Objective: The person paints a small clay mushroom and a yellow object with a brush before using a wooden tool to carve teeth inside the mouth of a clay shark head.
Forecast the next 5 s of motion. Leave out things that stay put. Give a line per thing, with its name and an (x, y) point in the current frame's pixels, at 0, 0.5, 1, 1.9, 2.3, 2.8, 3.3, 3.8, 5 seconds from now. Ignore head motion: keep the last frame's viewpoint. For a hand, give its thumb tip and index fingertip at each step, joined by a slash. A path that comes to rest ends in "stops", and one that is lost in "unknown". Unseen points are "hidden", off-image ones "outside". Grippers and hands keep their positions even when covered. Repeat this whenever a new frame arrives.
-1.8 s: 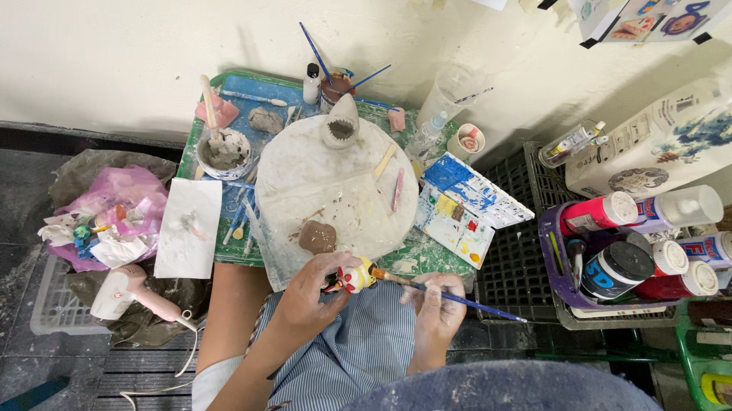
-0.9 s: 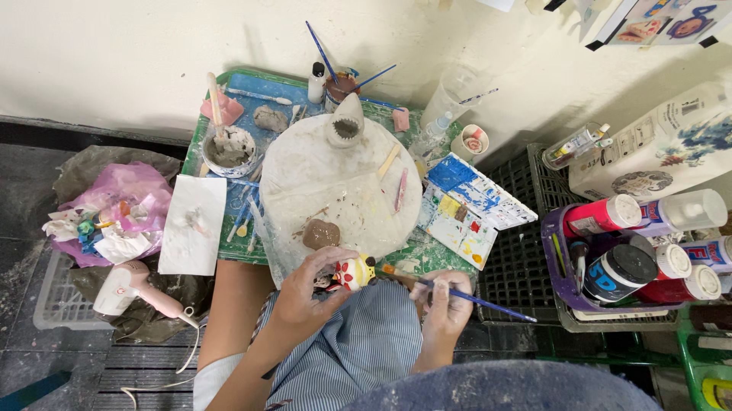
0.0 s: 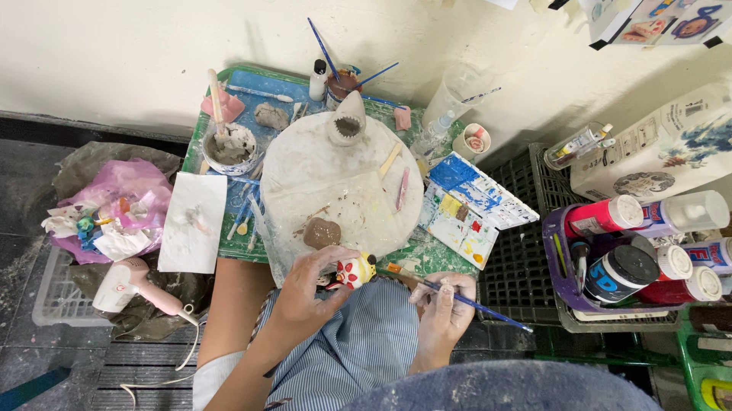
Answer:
small yellow clay figure with red-spotted top: (353, 272) (355, 275) (356, 274) (356, 274) (357, 276) (358, 277) (362, 280) (365, 284) (366, 289)
blue paintbrush with flat orange bristles: (460, 298) (444, 311) (447, 310) (451, 315) (458, 315) (453, 318) (418, 306) (404, 305) (402, 309)
left hand: (351, 288)/(342, 250) (354, 293)/(352, 257) (352, 294)/(350, 257) (352, 290)/(351, 264) (353, 292)/(345, 260) (353, 292)/(346, 259) (353, 296)/(348, 262) (352, 300)/(358, 269) (352, 303)/(362, 270)
right hand: (449, 285)/(444, 284) (417, 297)/(422, 290) (426, 293)/(431, 286) (430, 300)/(434, 292) (441, 299)/(444, 292) (440, 303)/(445, 296) (390, 293)/(409, 301) (384, 294)/(394, 297) (383, 301)/(392, 300)

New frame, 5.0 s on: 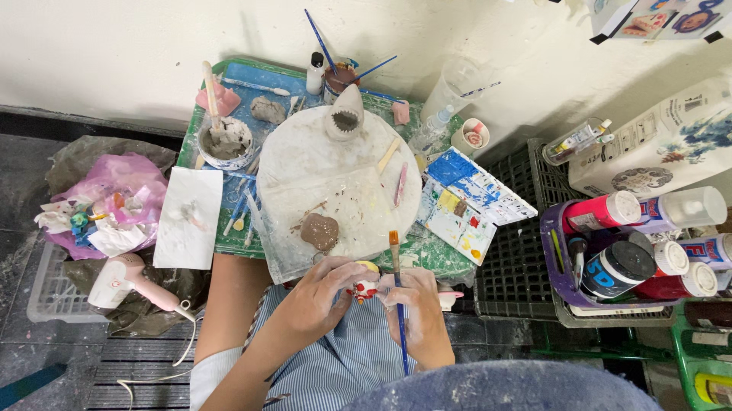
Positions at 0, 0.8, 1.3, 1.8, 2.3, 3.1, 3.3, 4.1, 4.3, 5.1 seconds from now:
small yellow clay figure with red-spotted top: (364, 283) (377, 206) (370, 202) (367, 202) (367, 204) stops
blue paintbrush with flat orange bristles: (400, 304) (534, 312) (513, 267) (529, 285) (461, 266) (393, 228) (392, 225) stops
left hand: (349, 298)/(360, 264) (368, 224)/(384, 176) (357, 218)/(380, 177) (350, 195)/(364, 163) (361, 188)/(382, 173) (367, 207)/(376, 177) (360, 209)/(373, 185) (352, 213)/(353, 177) (351, 217)/(352, 179) (353, 221)/(351, 185)
right hand: (380, 296)/(390, 295) (519, 290)/(510, 277) (504, 254)/(508, 249) (520, 265)/(522, 264) (445, 256)/(443, 256) (357, 228)/(391, 212) stops

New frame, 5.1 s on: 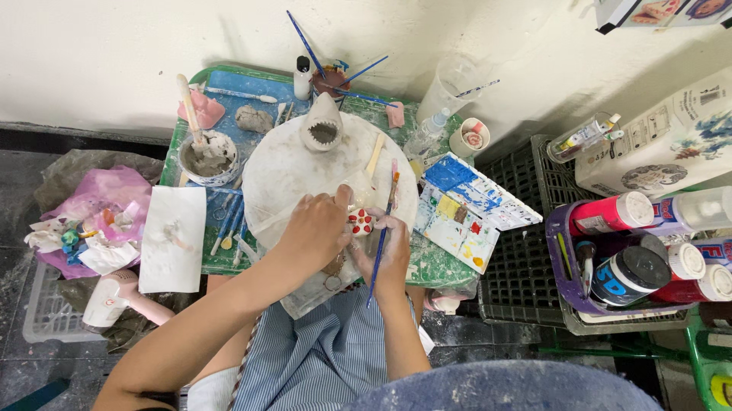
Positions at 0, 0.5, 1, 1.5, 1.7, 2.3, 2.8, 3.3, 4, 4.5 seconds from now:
small yellow clay figure with red-spotted top: (359, 223) (359, 222) (359, 222) (359, 221) (360, 222) (363, 220) (369, 214) stops
blue paintbrush with flat orange bristles: (382, 237) (381, 238) (383, 238) (383, 237) (383, 237) (384, 237) (434, 248) (422, 269) (423, 271) (436, 274)
left hand: (346, 236)/(341, 198) (339, 222)/(346, 201) (340, 225)/(348, 200) (343, 225)/(343, 198) (343, 227)/(348, 201) (355, 222)/(367, 185) (373, 206)/(377, 180) (383, 204)/(389, 183) (382, 210)/(389, 184) (376, 207)/(390, 179)
right hand: (350, 239)/(378, 225) (348, 236)/(378, 225) (351, 236)/(379, 224) (351, 235)/(380, 224) (351, 237)/(379, 224) (353, 239)/(380, 224) (424, 240)/(422, 230) (398, 251)/(400, 248) (402, 251)/(402, 247) (414, 256)/(413, 251)

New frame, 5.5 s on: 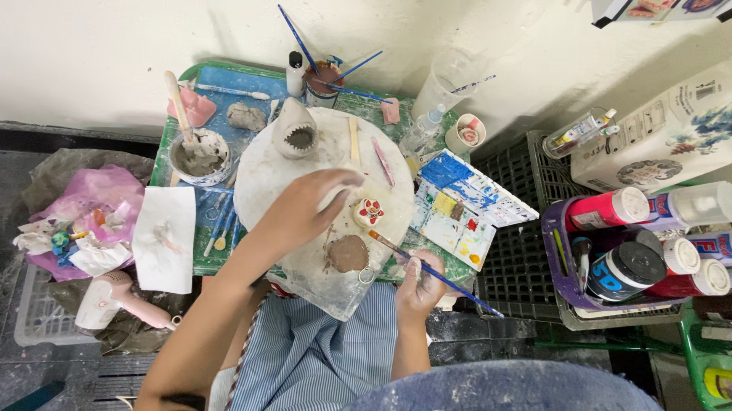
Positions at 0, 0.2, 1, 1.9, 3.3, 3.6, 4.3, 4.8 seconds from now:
blue paintbrush with flat orange bristles: (433, 273) (425, 275) (449, 290) (430, 291) (412, 278) (458, 281) (457, 280) (459, 287)
left hand: (347, 196)/(356, 183) (302, 238)/(305, 220) (281, 276)/(279, 256) (277, 297)/(254, 268) (296, 299)/(292, 280) (313, 323)/(314, 308) (252, 280)/(259, 262) (274, 294)/(271, 269)
right hand: (413, 259)/(414, 256) (400, 255)/(405, 251) (436, 276)/(435, 271) (418, 279)/(418, 269) (399, 266)/(401, 259) (456, 271)/(451, 264) (473, 292)/(463, 279) (469, 290)/(460, 280)

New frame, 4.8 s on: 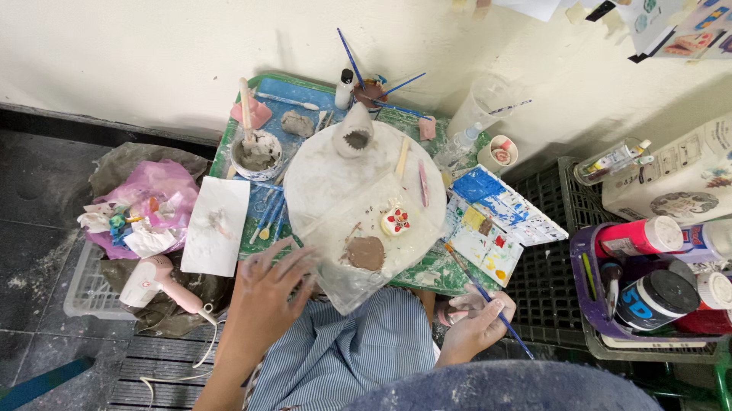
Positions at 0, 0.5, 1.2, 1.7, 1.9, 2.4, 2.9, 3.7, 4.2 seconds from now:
blue paintbrush with flat orange bristles: (487, 299) (485, 300) (459, 305) (462, 306) (452, 305) (439, 306) (422, 287) (386, 239) (393, 241)
left hand: (313, 282)/(313, 259) (328, 288)/(323, 254) (308, 274)/(303, 240) (363, 316)/(364, 291) (376, 322)/(379, 291) (330, 293)/(322, 261) (324, 284)/(311, 245) stops
right hand: (497, 303)/(489, 293) (493, 299)/(487, 293) (460, 304)/(461, 299) (462, 303)/(462, 298) (449, 303)/(452, 299) (437, 303)/(438, 299) (420, 284)/(421, 278) (378, 237)/(381, 228) (383, 238)/(387, 228)

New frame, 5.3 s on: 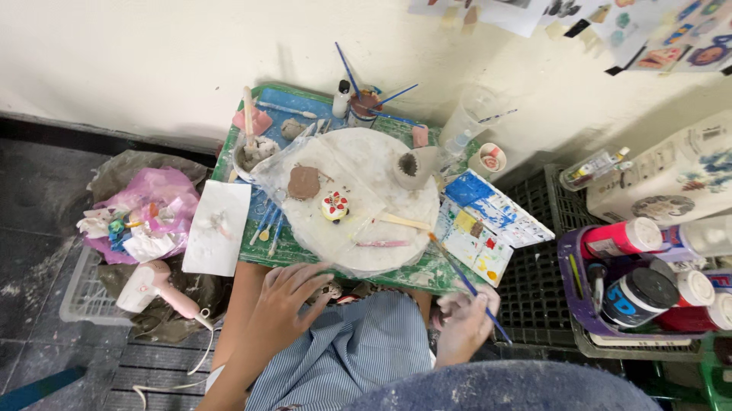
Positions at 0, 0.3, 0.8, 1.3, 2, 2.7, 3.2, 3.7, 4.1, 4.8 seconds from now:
blue paintbrush with flat orange bristles: (469, 288) (543, 303) (574, 243) (564, 289) (522, 280) (391, 82) (393, 83) (392, 66) (393, 78) (398, 99)
folding white paint palette: (488, 226) (488, 226) (490, 229) (484, 255) (458, 253) stops
long thin blue paintbrush: (348, 70) (348, 70) (348, 70) (348, 70) (348, 70) (348, 70) (342, 61) (383, 68) (392, 75) (394, 100)
left hand: (326, 301)/(326, 276) (332, 307)/(337, 290) (341, 309)/(345, 292) (344, 308)/(347, 291) (319, 297)/(321, 276) (282, 194)/(278, 172) (363, 105)/(346, 57) (384, 118)/(386, 80) (381, 104)/(384, 96) (390, 107)/(393, 94)
right hand: (484, 297)/(473, 288) (543, 308)/(535, 297) (548, 243)/(564, 246) (543, 285)/(553, 296) (527, 282)/(515, 262) (391, 81)/(397, 76) (389, 84)/(392, 85) (412, 83)/(420, 73) (447, 118)/(439, 105) (472, 210)/(479, 189)

